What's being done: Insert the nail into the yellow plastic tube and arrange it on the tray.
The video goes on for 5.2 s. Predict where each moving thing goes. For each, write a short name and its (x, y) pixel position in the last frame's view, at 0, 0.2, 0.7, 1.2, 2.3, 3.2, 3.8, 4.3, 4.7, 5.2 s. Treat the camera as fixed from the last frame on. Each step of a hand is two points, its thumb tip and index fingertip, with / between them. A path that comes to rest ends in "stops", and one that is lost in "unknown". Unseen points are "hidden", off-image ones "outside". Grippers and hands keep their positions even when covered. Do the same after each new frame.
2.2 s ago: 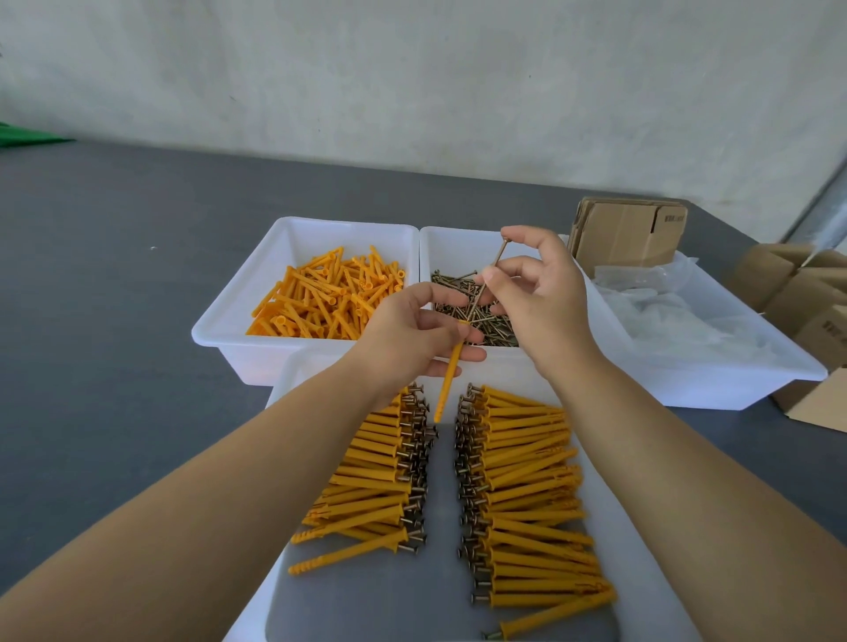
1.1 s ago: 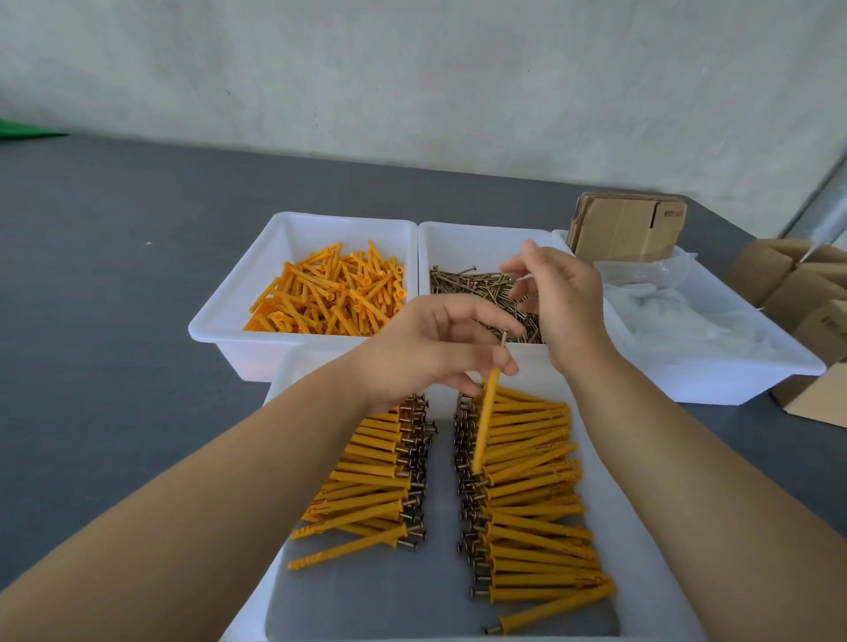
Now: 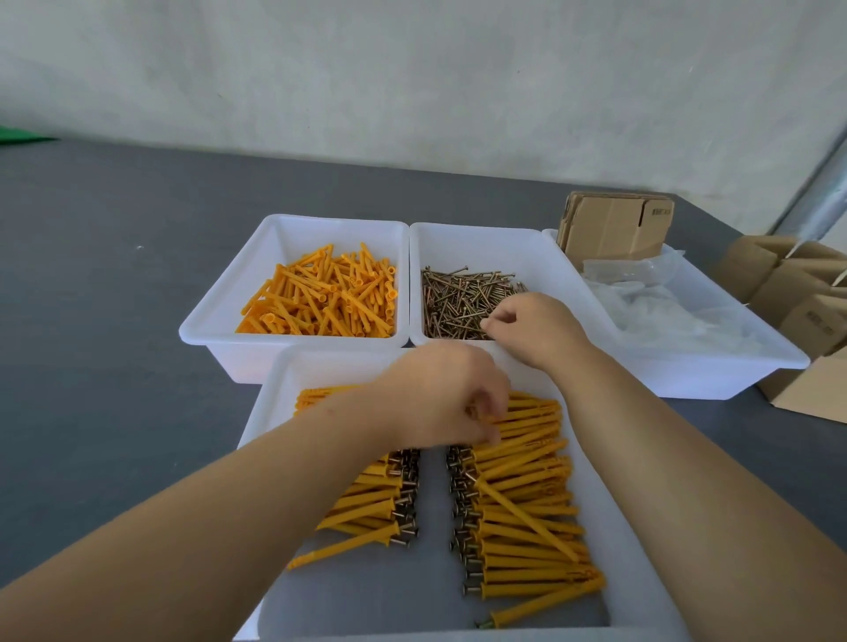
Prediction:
yellow plastic tube: hidden hidden hidden hidden hidden hidden (434, 321) (537, 423) (536, 484) (523, 492)
metal nail: hidden hidden hidden hidden hidden (461, 269) (447, 304) hidden hidden hidden
left hand: (500, 432)/(495, 419) (521, 487)/(511, 482) (518, 493)/(504, 487) (437, 308)/(429, 310) (390, 323)/(383, 304) (428, 284)/(446, 266) (449, 317)/(447, 299) (516, 398)/(511, 384) (510, 468)/(512, 463) (401, 300)/(398, 301)
right hand: (483, 320)/(495, 339) (482, 319)/(496, 338) (481, 320)/(492, 338) (476, 325)/(493, 329) (475, 328)/(494, 352) (481, 271)/(456, 259) (453, 289)/(431, 254) (558, 241)/(555, 225) (539, 253)/(537, 236) (485, 326)/(495, 339)

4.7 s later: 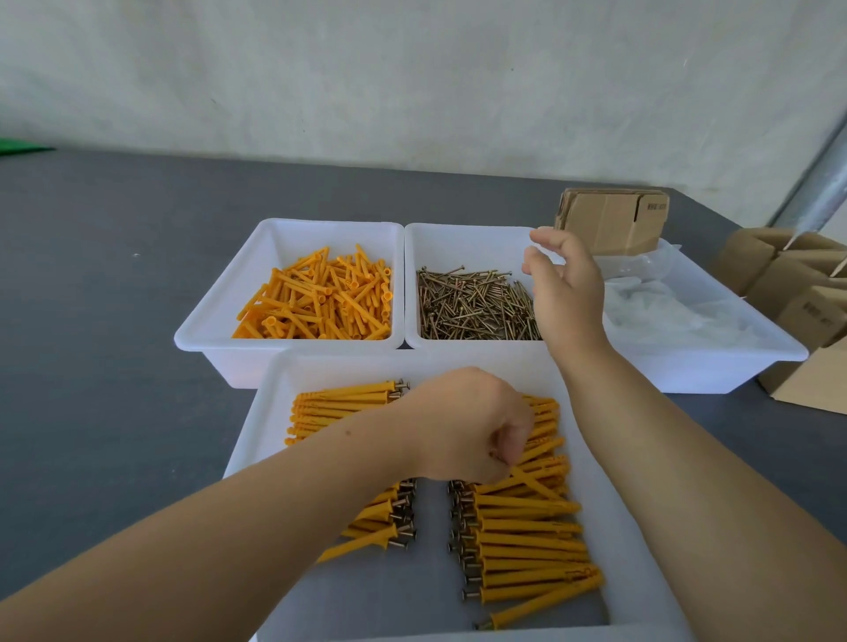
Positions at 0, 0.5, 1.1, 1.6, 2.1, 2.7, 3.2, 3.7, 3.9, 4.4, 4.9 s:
yellow plastic tube: hidden hidden hidden (387, 283) (418, 307) (416, 308) (415, 311) (543, 469) (535, 485) (521, 486) (521, 486)
metal nail: hidden hidden hidden (467, 301) (445, 293) (440, 294) hidden hidden hidden hidden hidden
left hand: (506, 468)/(508, 463) (395, 302)/(393, 303) (364, 315)/(375, 316) (391, 264)/(392, 242) (435, 301)/(431, 299) (434, 299)/(432, 305) (438, 295)/(461, 271) (512, 448)/(512, 434) (517, 473)/(503, 462) (384, 305)/(372, 319) (392, 311)/(370, 341)
right hand: (532, 251)/(530, 234) (481, 326)/(491, 338) (474, 330)/(484, 348) (473, 293)/(463, 300) (450, 288)/(437, 279) (447, 291)/(429, 275) (495, 248)/(491, 222) (522, 249)/(511, 239) (515, 256)/(503, 253) (481, 325)/(490, 331) (466, 330)/(478, 349)

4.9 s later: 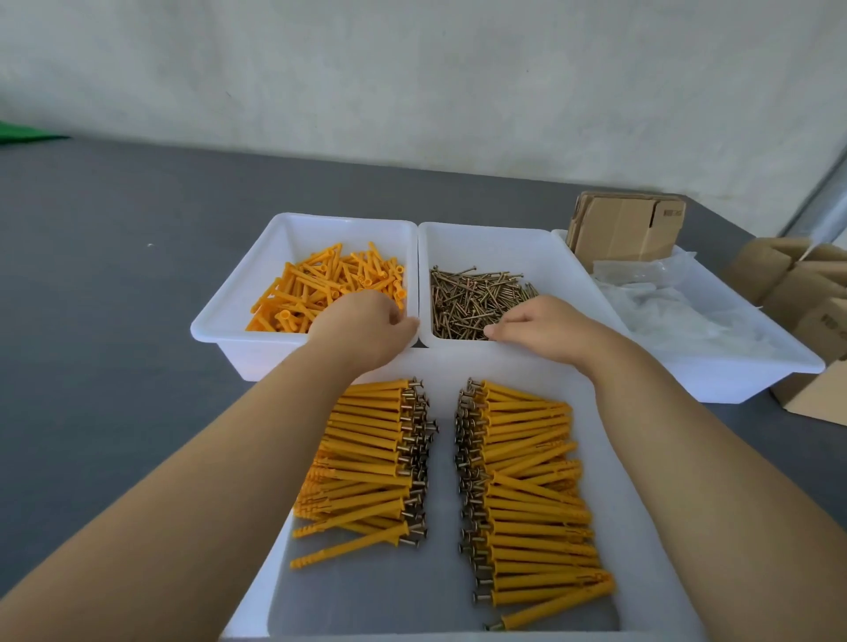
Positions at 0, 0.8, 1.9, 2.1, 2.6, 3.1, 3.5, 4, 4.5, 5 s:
yellow plastic tube: hidden (395, 311) (426, 269) (434, 280) (462, 317) (552, 433) (553, 492) (544, 488) stops
metal nail: hidden (507, 307) (485, 265) (456, 274) hidden hidden hidden hidden hidden hidden
left hand: (407, 308)/(383, 338) (412, 303)/(383, 323) (430, 265)/(431, 255) (434, 280)/(443, 265) (469, 311)/(475, 265) (529, 415)/(532, 400) (532, 459)/(523, 451) (398, 296)/(397, 304) (393, 308)/(396, 320) (405, 287)/(410, 247)
right hand: (480, 330)/(491, 349) (508, 297)/(499, 303) (511, 276)/(488, 255) (478, 276)/(461, 270) (475, 265)/(449, 212) (572, 242)/(562, 226) (527, 270)/(519, 267) (495, 330)/(504, 352) (490, 331)/(499, 348) (492, 310)/(485, 300)

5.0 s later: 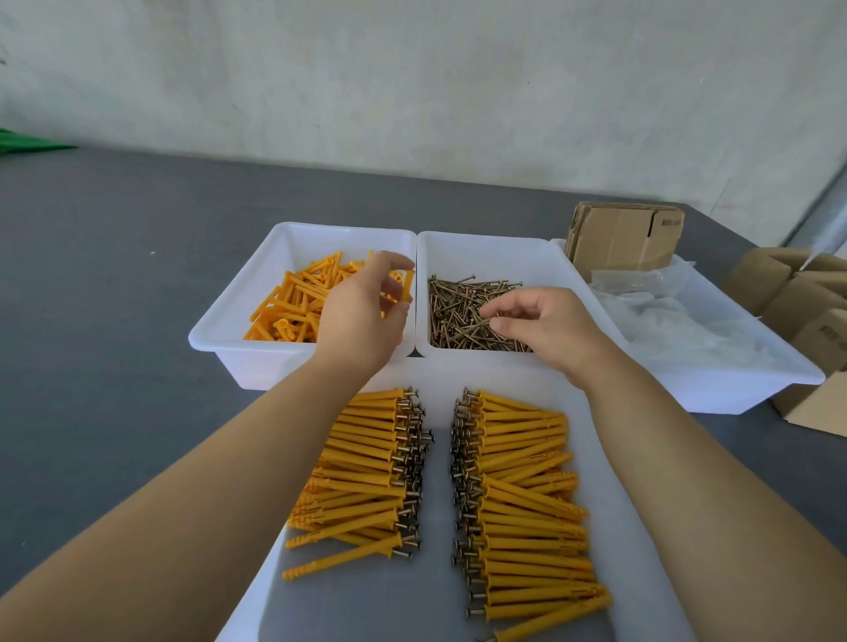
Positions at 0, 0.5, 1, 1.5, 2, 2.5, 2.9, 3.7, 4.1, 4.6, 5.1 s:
yellow plastic tube: (406, 285) (466, 309) (462, 316) (542, 413) (535, 496) stops
metal nail: (487, 319) (504, 284) (476, 291) hidden hidden hidden hidden hidden hidden hidden hidden
yellow plastic tube: hidden hidden hidden hidden hidden hidden hidden hidden (425, 284) (425, 319) (477, 385)
metal nail: hidden hidden hidden hidden hidden hidden hidden (520, 291) (470, 283) (462, 308) (471, 310)
left hand: (402, 297)/(407, 258) (471, 309)/(472, 291) (467, 315)/(467, 300) (515, 390)/(502, 376) (541, 455)/(510, 442) (410, 314)/(394, 326) (417, 318)/(382, 362) (398, 305)/(385, 341) (428, 279)/(429, 275) (446, 308)/(447, 304) (463, 311)/(470, 305)
right hand: (489, 320)/(481, 311) (526, 244)/(524, 227) (488, 263)/(480, 265) (551, 266)/(527, 276) (513, 298)/(513, 320) (479, 334)/(498, 337) (477, 338)/(500, 365) (532, 274)/(511, 288) (500, 287)/(484, 272) (463, 309)/(449, 295) (452, 260)/(434, 208)

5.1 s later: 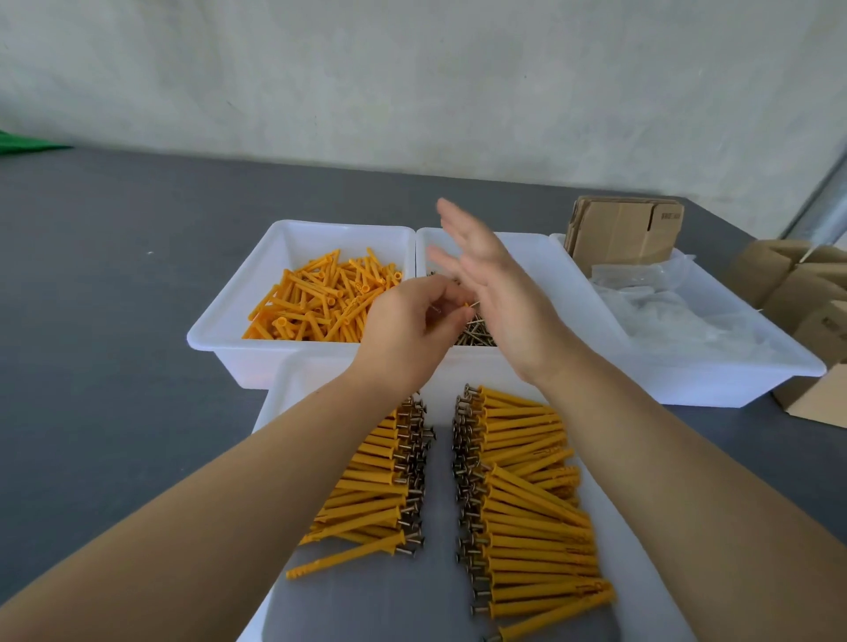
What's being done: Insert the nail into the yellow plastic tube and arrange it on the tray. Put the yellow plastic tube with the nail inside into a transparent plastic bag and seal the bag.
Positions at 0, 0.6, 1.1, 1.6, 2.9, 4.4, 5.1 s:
yellow plastic tube: (478, 381) (553, 472) (549, 494) (537, 485) stops
white bin of yellow tubes: (312, 299) (312, 299) (312, 299) (311, 298) (183, 278) (163, 290) (163, 290)
white bin of nails: (495, 294) (495, 294) (495, 294) (495, 294) (376, 284) (364, 288) (364, 288)
white bin of bags and cardboard: (688, 328) (688, 328) (688, 328) (692, 327) (555, 297) stops
transparent zip bag: hidden hidden hidden hidden hidden (472, 271) (424, 291)
left hand: (463, 307)/(470, 301) (529, 436)/(519, 426) (534, 451)/(525, 451) (457, 311)/(440, 302) (274, 311)/(279, 300) (465, 270)/(461, 289) (352, 267)/(352, 284)
right hand: (452, 255)/(433, 203) (558, 248)/(556, 234) (501, 304)/(493, 310) (554, 317)/(564, 314) (446, 307)/(445, 315) (493, 268)/(480, 269) (480, 285)/(468, 319)

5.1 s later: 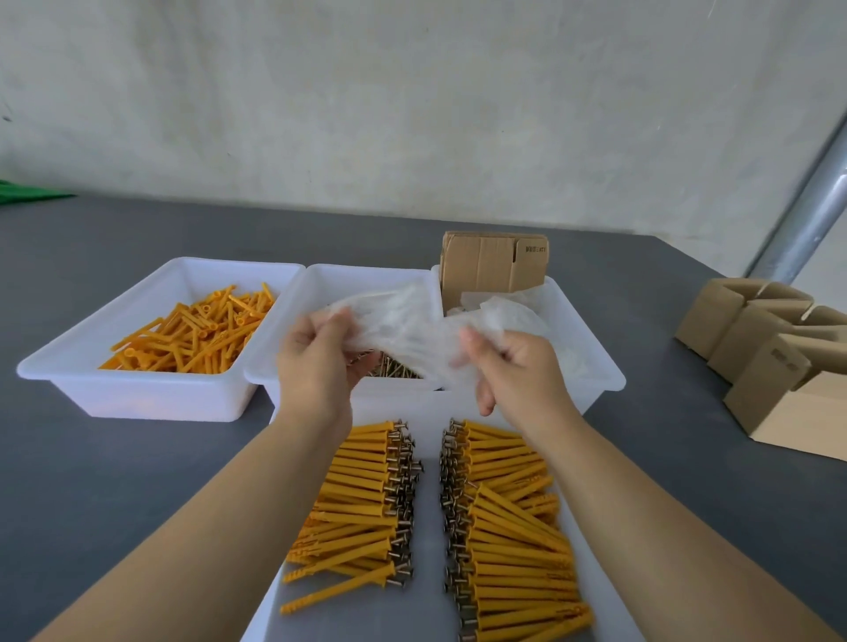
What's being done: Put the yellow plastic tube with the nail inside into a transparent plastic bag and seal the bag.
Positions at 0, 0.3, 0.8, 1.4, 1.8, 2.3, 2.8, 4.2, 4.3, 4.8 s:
transparent zip bag: (410, 334) (398, 414) (442, 378) (431, 342) (441, 351) (446, 536) (402, 545) (400, 551) (402, 549) (385, 555)
bunch of yellow tubes with nails: hidden hidden hidden hidden hidden hidden hidden (488, 393) (467, 389) (403, 542)
left hand: (345, 313)/(346, 328) (357, 340)/(355, 350) (447, 371)/(430, 366) (352, 327)/(367, 327) (350, 317)/(361, 323) (442, 407)/(437, 384) (396, 442)/(399, 461) (391, 470)/(403, 460) stops
right hand: (460, 329)/(450, 359) (399, 409)/(412, 334) (458, 343)/(461, 352) (507, 315)/(496, 323) (523, 306)/(514, 320) (436, 416)/(422, 418) (473, 440)/(468, 432) (498, 376)/(497, 362) (478, 371)/(479, 359) (429, 492)/(403, 485)

